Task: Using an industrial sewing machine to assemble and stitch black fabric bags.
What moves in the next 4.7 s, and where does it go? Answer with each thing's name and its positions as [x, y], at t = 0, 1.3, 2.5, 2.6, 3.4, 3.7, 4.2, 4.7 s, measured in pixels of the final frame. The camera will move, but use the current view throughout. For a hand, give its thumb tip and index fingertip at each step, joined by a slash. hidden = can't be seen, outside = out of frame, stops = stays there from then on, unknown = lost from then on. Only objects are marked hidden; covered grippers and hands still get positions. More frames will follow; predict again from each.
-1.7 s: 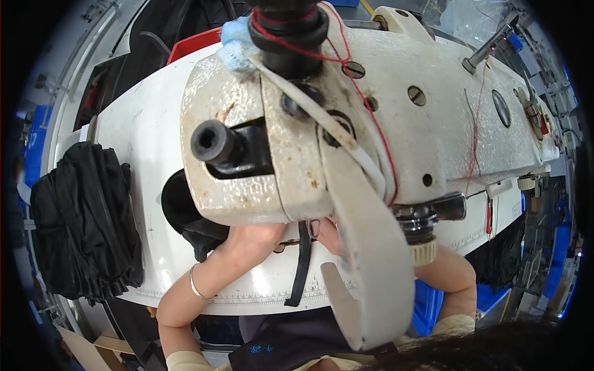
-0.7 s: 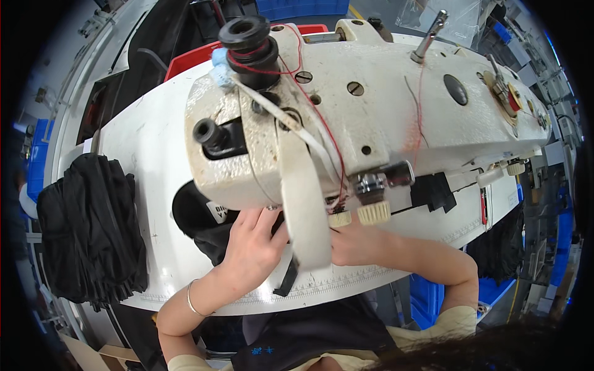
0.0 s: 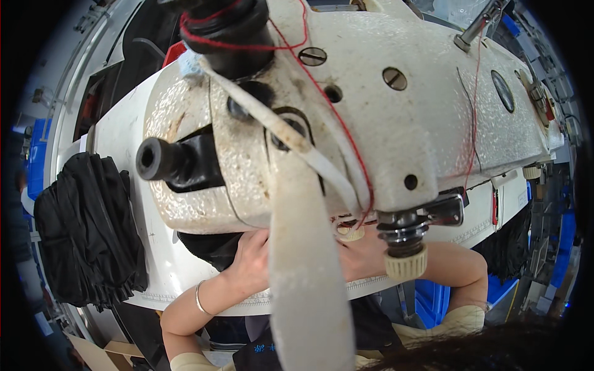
black fabric bag: [212, 247] [253, 238] [247, 283] [244, 290] hidden hidden hidden [225, 235]
left hand: [281, 248]/[297, 228] [266, 295]/[286, 281] [300, 296]/[312, 279] [298, 295]/[310, 277] [277, 233]/[286, 215] [289, 249]/[290, 232] [285, 257]/[290, 240] [276, 250]/[287, 231]
right hand: [329, 253]/[317, 240] [336, 294]/[328, 287] [343, 295]/[331, 284] [343, 294]/[331, 283] [333, 243]/[331, 238] [335, 238]/[330, 232] [333, 240]/[328, 232] [336, 202]/[346, 209]

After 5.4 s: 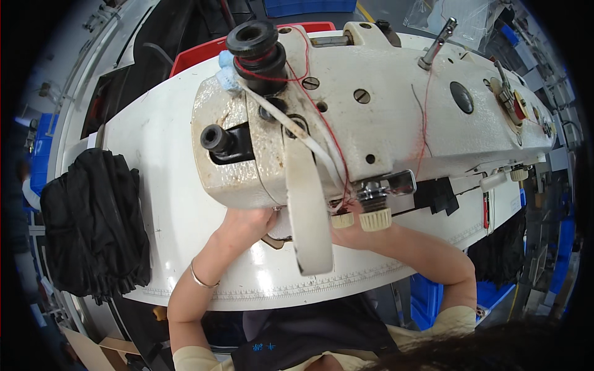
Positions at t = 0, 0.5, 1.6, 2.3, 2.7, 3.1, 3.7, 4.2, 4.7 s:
black fabric bag: [221, 202] [214, 171] [442, 255] hidden hidden hidden hidden hidden hidden
black fabric bag: hidden hidden hidden [85, 250] [95, 160] [158, 213] [205, 279] [176, 265] [257, 241]
left hand: [275, 206]/[285, 193] [269, 220]/[272, 212] [304, 277]/[316, 259] [113, 303]/[96, 292] [113, 229]/[94, 213] [113, 230]/[113, 225] [222, 251]/[222, 241] [215, 206]/[212, 197] [274, 160]/[278, 144]
right hand: [330, 219]/[334, 216] [318, 229]/[323, 225] [423, 271]/[433, 260] [199, 293]/[173, 276] [126, 119]/[120, 135] [198, 268]/[203, 262] [255, 340]/[232, 336] [242, 256]/[227, 241] [309, 264]/[292, 243]

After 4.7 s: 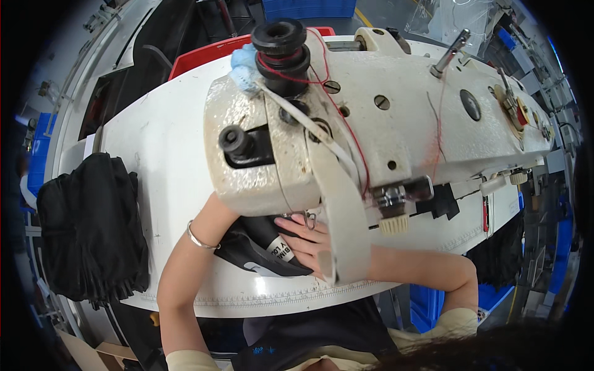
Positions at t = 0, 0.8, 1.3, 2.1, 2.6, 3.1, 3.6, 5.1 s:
black fabric bag: [260, 246] [266, 231] [256, 221] [256, 221] [256, 221] [256, 221] [256, 221] [230, 236]
black zipper strip: hidden hidden hidden hidden [408, 289] [309, 322] [301, 315] [327, 275]
left hand: [277, 164]/[282, 148] [203, 155]/[204, 139] [356, 276]/[371, 265] [388, 144]/[385, 135] [372, 282]/[381, 267] [300, 328]/[298, 317] [218, 311]/[218, 303] [281, 249]/[291, 223]
right hand: [311, 269]/[294, 248] [371, 191]/[369, 175] [405, 132]/[408, 125] [414, 139]/[417, 129] [410, 309]/[406, 287] [317, 326]/[311, 317] [393, 303]/[390, 299] [333, 229]/[330, 223]

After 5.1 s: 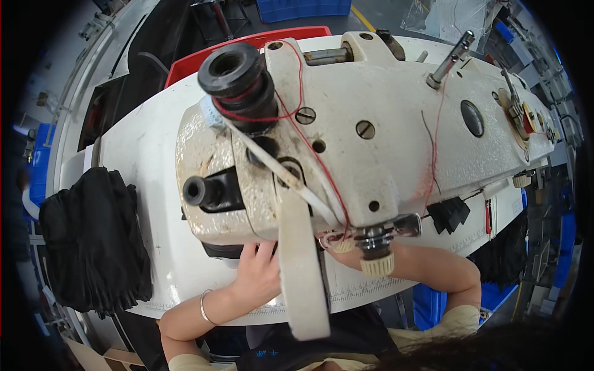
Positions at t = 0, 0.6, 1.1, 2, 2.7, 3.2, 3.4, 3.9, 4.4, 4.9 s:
black fabric bag: [227, 249] hidden hidden hidden [223, 250] [218, 239] [215, 234] [209, 223] [217, 249] [228, 261]
black zipper strip: [325, 283] hidden hidden hidden [310, 270] [313, 269] [312, 264] [309, 283] [311, 280] hidden
left hand: [278, 258]/[287, 233] [269, 246]/[276, 226] [272, 254]/[288, 236] [276, 253]/[288, 235] [281, 250]/[293, 232] [278, 249]/[292, 230] [284, 253]/[288, 230] [271, 247]/[275, 232] [273, 243]/[281, 232] [283, 263]/[297, 243]
right hand: [330, 237]/[326, 231] [325, 258]/[324, 253] [327, 262]/[324, 254] [324, 259]/[306, 237] [315, 259]/[305, 241] [318, 244]/[310, 235] [330, 234]/[327, 229] [323, 259]/[309, 250] [328, 260]/[319, 248] [329, 271]/[316, 254]

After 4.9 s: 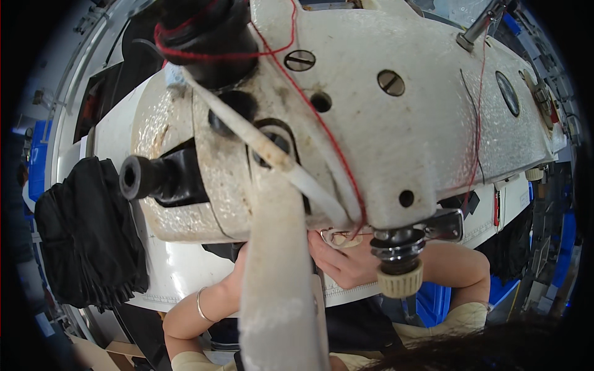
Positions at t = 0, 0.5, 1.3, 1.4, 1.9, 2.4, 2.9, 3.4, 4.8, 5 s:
black fabric bag: [225, 250] [215, 231] [251, 245] [250, 250] [227, 220] [263, 242] [262, 242] [262, 243] hidden hidden
black zipper strip: hidden hidden [315, 255] [315, 252] [310, 241] [314, 251] [313, 250] hidden [337, 279] [339, 281]
left hand: [284, 252]/[300, 230] [293, 229]/[291, 211] [273, 310]/[284, 295] [265, 308]/[278, 293] [211, 266]/[215, 244] [296, 309]/[309, 296] [292, 311]/[310, 296] [296, 310]/[312, 295] [281, 228]/[289, 218] [282, 229]/[292, 219]
right hand: [333, 261]/[319, 243] [327, 241]/[319, 229] [331, 333]/[309, 310] [335, 323]/[315, 311] [340, 314]/[329, 299] [337, 318]/[328, 304] [336, 321]/[326, 306] unknown

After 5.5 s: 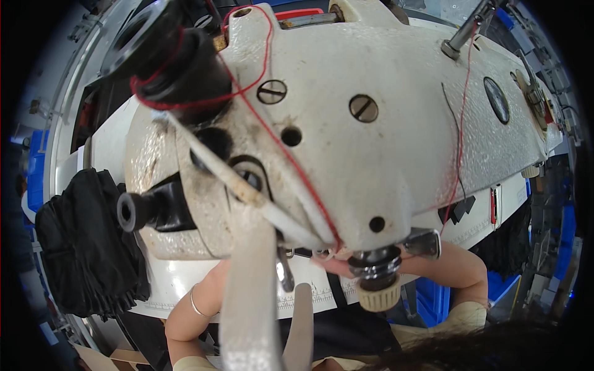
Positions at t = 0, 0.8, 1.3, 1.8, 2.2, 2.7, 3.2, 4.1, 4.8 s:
black fabric bag: hidden hidden [230, 296] [188, 249] [176, 243] [170, 201] [157, 212] [209, 211] [208, 234]
black zipper strip: [336, 288] [348, 274] [314, 275] [278, 275] [293, 290] [283, 263] [291, 273] [310, 311] [310, 311]
left hand: [278, 250]/[287, 232] [268, 222]/[272, 205] [271, 293]/[282, 274] [249, 262]/[232, 234] [264, 239]/[258, 217] [261, 187]/[260, 164] [261, 197]/[262, 169] [204, 257]/[191, 230] [262, 266]/[251, 240]
right hand: [317, 251]/[329, 244] [322, 219]/[322, 215] [310, 328]/[292, 321] [263, 228]/[263, 237] [296, 269]/[280, 254] [308, 235]/[294, 219] [323, 241]/[302, 227] [233, 221]/[227, 202] [255, 269]/[254, 258]

